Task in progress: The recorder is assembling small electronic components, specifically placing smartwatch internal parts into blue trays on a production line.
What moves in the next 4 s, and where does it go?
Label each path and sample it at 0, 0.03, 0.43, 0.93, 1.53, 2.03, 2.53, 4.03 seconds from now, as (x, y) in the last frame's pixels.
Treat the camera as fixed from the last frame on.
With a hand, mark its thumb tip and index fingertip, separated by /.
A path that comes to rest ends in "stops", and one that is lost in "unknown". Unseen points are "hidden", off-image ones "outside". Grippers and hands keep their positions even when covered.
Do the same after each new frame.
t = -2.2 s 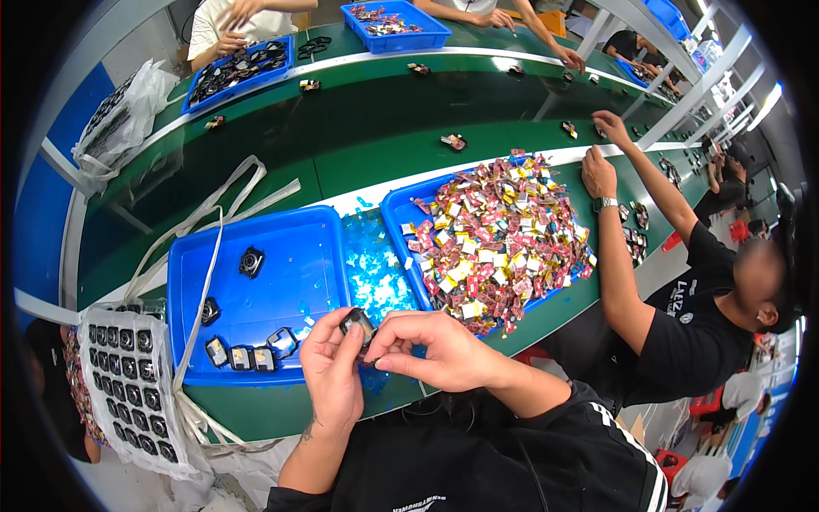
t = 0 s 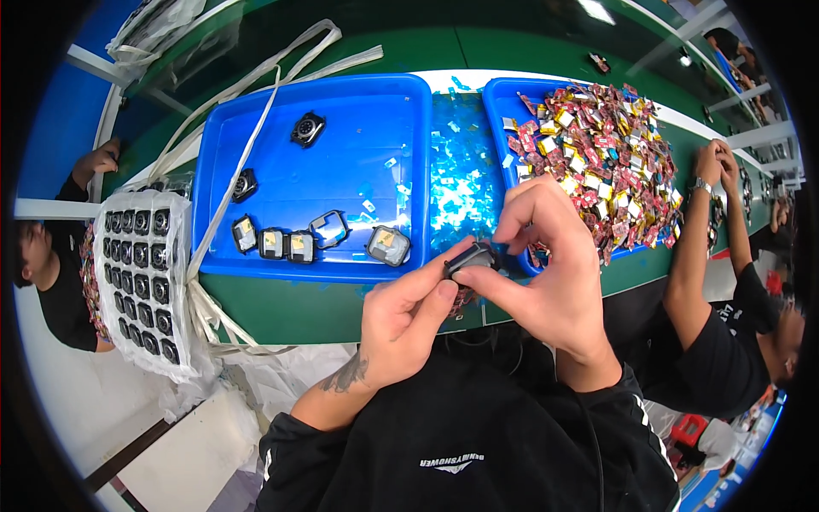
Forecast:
black smartwatch case: (471, 261) (471, 259) (441, 229) (436, 220) (456, 281) (458, 264) (441, 245) (416, 219)
red circuit board with battery: (461, 300) (462, 296) (439, 270) (452, 272) (483, 295) (458, 283) (456, 264) (431, 211)
left hand: (446, 282)/(458, 240) (446, 283)/(459, 241) (418, 244)/(448, 209) (437, 269)/(460, 233) (449, 298)/(458, 283) (458, 300)/(461, 284) (451, 284)/(451, 243) (419, 263)/(399, 202)
right hand: (475, 262)/(505, 240) (474, 262)/(506, 237) (473, 264)/(491, 196) (467, 280)/(480, 263) (485, 279)/(481, 271) (475, 291)/(487, 272) (479, 265)/(504, 249) (464, 213)/(461, 164)

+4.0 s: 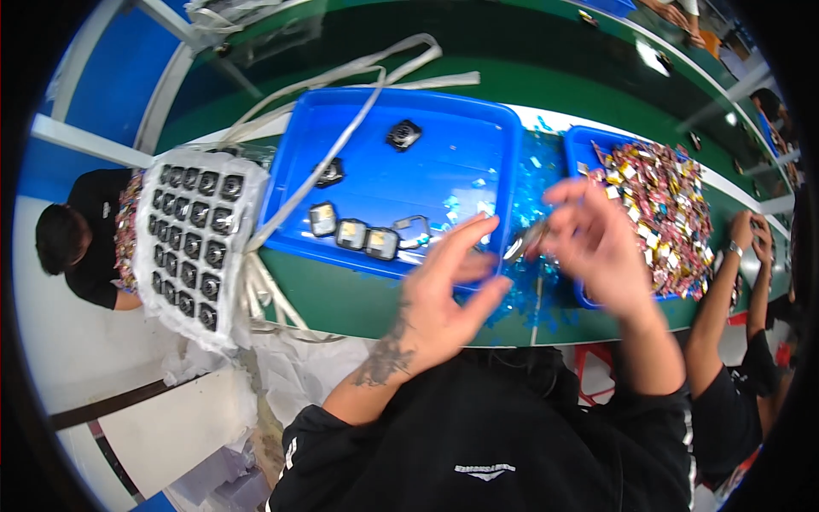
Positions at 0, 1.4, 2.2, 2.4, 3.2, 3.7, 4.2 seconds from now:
black smartwatch case: (522, 243) (638, 88) stops
red circuit board with battery: (537, 239) (635, 83) stops
black smartwatch case: (381, 243) (486, 215) (520, 218) (525, 227) (536, 251) (518, 246) (508, 235)
red circuit board with battery: hidden (587, 179) (557, 241) (547, 236) (556, 317) (549, 297) (544, 280)
left hand: (493, 285)/(488, 227) (476, 220)/(472, 195) (549, 238)/(549, 236) (545, 246)/(555, 252) (554, 303)/(557, 285) (545, 280)/(545, 267) (537, 265)/(538, 252)
right hand: (543, 247)/(546, 203) (590, 175)/(600, 166) (577, 266)/(603, 235) (560, 263)/(575, 247) (568, 281)/(578, 267) (553, 268)/(565, 257) (557, 260)/(570, 244)

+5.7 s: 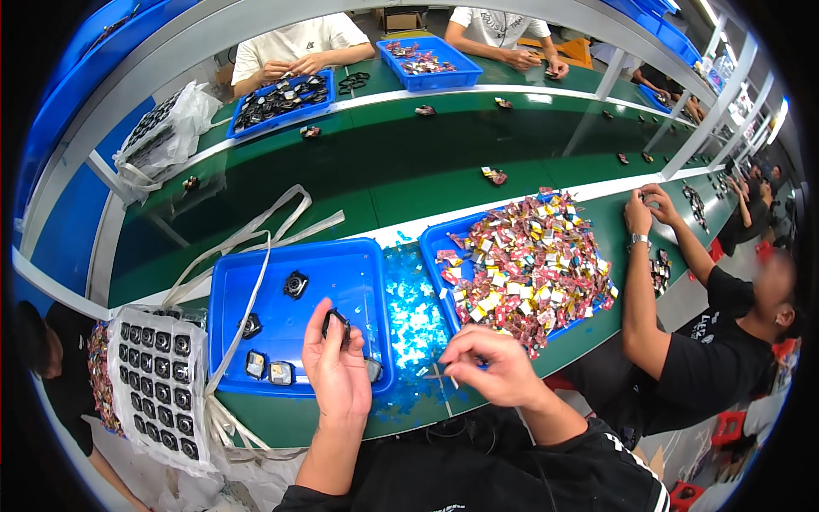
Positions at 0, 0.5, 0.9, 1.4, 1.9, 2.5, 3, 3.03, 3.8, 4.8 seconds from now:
black smartwatch case: (335, 328) (412, 348) (380, 346) (401, 346) (397, 346) (398, 355) (381, 358) (379, 359) (392, 368) (399, 362)
red circuit board with battery: (442, 375) (422, 372) (407, 358) (399, 374) (398, 373) (398, 381) (391, 372) (390, 372) (399, 373) (394, 368)
left hand: (335, 319)/(327, 300) (415, 349)/(406, 332) (402, 332)/(392, 325) (425, 365)/(419, 332) (421, 377)/(414, 344) (409, 384)/(398, 355) (410, 380)/(418, 361) (410, 380)/(418, 361) (416, 388)/(415, 373) (424, 381)/(410, 342)
right hand: (447, 370)/(445, 360) (441, 361)/(442, 353) (451, 347)/(442, 340) (436, 356)/(440, 348) (429, 359)/(432, 356) (418, 372)/(439, 354) (438, 376)/(439, 363) (438, 376)/(438, 364) (439, 379)/(441, 369) (431, 373)/(441, 338)

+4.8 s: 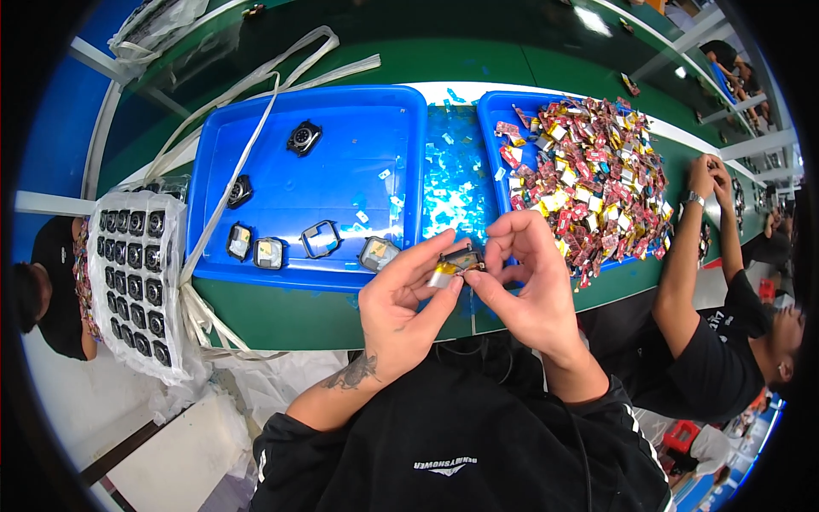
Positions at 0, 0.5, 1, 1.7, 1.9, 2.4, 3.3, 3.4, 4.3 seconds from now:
black smartwatch case: (461, 261) (444, 88) (492, 24) (492, 24) (492, 24) (492, 24) (513, 56) (521, 50) (588, 51)
red circuit board with battery: (452, 270) (433, 85) (485, 20) (485, 20) (485, 20) (485, 20) (505, 53) (513, 51) (581, 46)
black smartwatch case: (269, 252) (266, 252) (263, 251) (377, 178) (360, 204) (438, 248) (297, 265) (301, 241) (367, 259)
red circuit board with battery: hidden hidden hidden (514, 127) (513, 126) (503, 224) hidden hidden (423, 259)
left hand: (458, 286)/(450, 229) (342, 232)/(324, 191) (282, 264)/(257, 234) (347, 187)/(362, 162) (342, 190)/(355, 177) (492, 257)/(500, 222) (335, 238)/(333, 232) (336, 218)/(327, 212) (410, 250)/(421, 248)
right hand: (468, 277)/(490, 232) (452, 99)/(453, 66) (506, 22)/(507, 15) (535, 140)/(533, 130) (531, 134)/(532, 127) (521, 237)/(539, 229) (512, 79)/(504, 40) (519, 72)/(515, 40) (435, 234)/(424, 211)

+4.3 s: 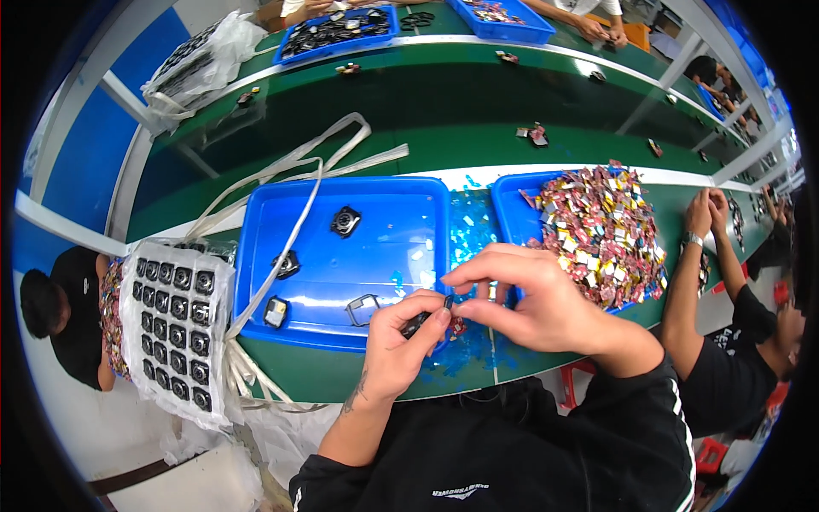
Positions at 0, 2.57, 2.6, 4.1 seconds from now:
black smartwatch case: (415, 324) (458, 323) (451, 320) (459, 297)
left hand: (445, 316)/(453, 314) (444, 300)/(457, 269) (456, 305)/(469, 274) (449, 318)/(451, 285)
right hand: (467, 304)/(459, 286) (469, 347)/(471, 338) (463, 347)/(465, 338) (468, 312)/(470, 307)

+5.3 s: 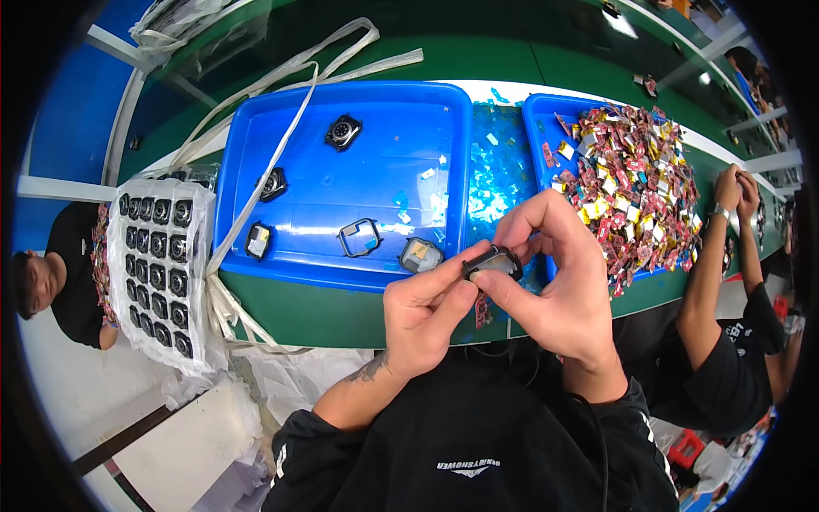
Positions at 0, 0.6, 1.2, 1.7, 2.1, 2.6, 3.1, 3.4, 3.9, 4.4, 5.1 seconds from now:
black smartwatch case: (491, 265) (465, 250) (459, 260) (476, 270) (490, 310) (477, 253) (481, 254) (475, 258) (502, 41) (535, 36) (535, 36)
red circuit board with battery: (482, 308) (487, 272) (484, 286) (488, 295) (478, 289) (474, 272) (473, 265) (463, 265) (494, 43) (526, 34) (526, 34)
black smartwatch case: (343, 132) (343, 132) (343, 132) (343, 132) (343, 132) (343, 132) (343, 132) (343, 132) (343, 132) (343, 132) (384, 155)
left hand: (468, 286)/(474, 239) (454, 270)/(445, 217) (462, 281)/(478, 255) (480, 299)/(488, 268) (485, 296)/(498, 280) (476, 286)/(479, 238) (478, 280)/(466, 223) (477, 278)/(466, 230) outside (283, 219)/(289, 184) (376, 157)/(394, 148)
right hand: (485, 277)/(513, 241) (497, 283)/(506, 252) (490, 283)/(502, 267) (511, 280)/(511, 271) (509, 288)/(513, 270) (500, 269)/(517, 254) (497, 264)/(520, 252) (496, 266)/(510, 225) (515, 50)/(519, 29) (553, 48)/(553, 43) (589, 145)/(592, 143)

